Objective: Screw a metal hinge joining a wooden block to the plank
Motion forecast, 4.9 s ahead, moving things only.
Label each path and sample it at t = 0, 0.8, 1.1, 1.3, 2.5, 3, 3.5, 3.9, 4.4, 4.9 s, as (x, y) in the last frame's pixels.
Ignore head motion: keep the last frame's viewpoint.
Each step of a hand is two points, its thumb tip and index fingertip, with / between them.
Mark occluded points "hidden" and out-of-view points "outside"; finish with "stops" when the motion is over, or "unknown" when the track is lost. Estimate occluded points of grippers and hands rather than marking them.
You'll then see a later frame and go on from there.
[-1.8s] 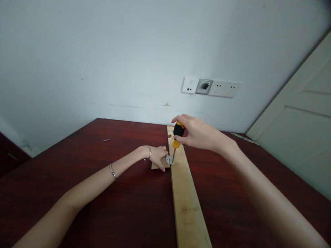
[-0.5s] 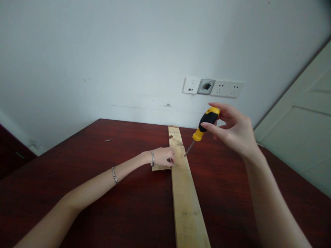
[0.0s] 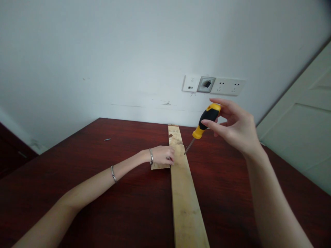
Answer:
yellow and black screwdriver: (201, 129) (202, 129) (202, 129) (202, 129) hidden hidden (200, 127) (194, 129) (192, 130) (189, 131)
small metal screw: (172, 161) (173, 160) (172, 161) (172, 160) hidden hidden (95, 144) stops
left hand: (174, 165)/(172, 165) (175, 163)/(173, 163) (173, 163)/(172, 163) (173, 162)/(172, 163) (96, 144)/(96, 146) unknown

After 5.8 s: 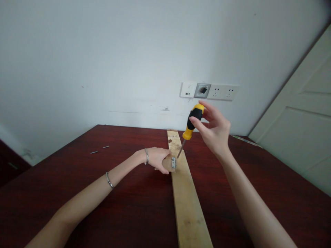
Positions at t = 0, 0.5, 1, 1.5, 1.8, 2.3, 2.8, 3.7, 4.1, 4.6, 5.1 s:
yellow and black screwdriver: (190, 130) (185, 133) (182, 134) (182, 134) (181, 135) (181, 136) (180, 136) (181, 136) (183, 135) (184, 134) (186, 132)
right hand: (192, 119)/(198, 101) (185, 125)/(190, 107) (182, 127)/(186, 109) (181, 128)/(184, 110) (180, 129)/(184, 110) (180, 129)/(182, 111) (178, 130)/(181, 112) (181, 130)/(181, 115) (182, 129)/(183, 114) (187, 127)/(185, 111) (188, 126)/(189, 107)

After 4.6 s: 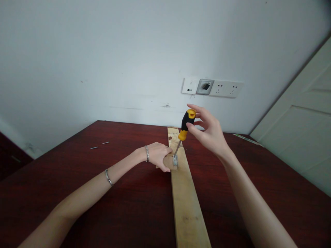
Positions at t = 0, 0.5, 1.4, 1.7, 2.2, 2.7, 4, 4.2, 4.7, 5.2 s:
yellow and black screwdriver: (184, 132) (186, 129) (183, 126) (181, 128) (178, 129) (180, 129) (180, 129) (183, 128) (189, 138) (183, 159)
small wooden block with metal hinge: (169, 162) (169, 159) (168, 156) (169, 159) (168, 158) (168, 158) (168, 160) (168, 160) (165, 155) (165, 154)
left hand: (169, 172)/(168, 156) (169, 170)/(169, 154) (169, 167)/(168, 152) (169, 169)/(168, 154) (169, 169)/(168, 154) (169, 168)/(168, 154) (169, 171)/(168, 155) (169, 171)/(167, 156) (166, 165)/(166, 150) (166, 164)/(167, 148)
right hand: (188, 125)/(186, 107) (189, 123)/(191, 104) (185, 125)/(189, 104) (180, 126)/(184, 108) (177, 129)/(180, 109) (177, 128)/(183, 108) (178, 125)/(185, 106) (181, 124)/(189, 104) (183, 128)/(188, 118) (175, 148)/(178, 143)

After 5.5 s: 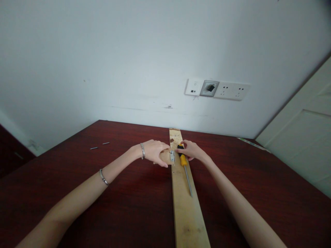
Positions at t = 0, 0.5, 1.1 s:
right hand: (175, 151)/(180, 145) (176, 150)/(180, 144) (175, 148)/(172, 146)

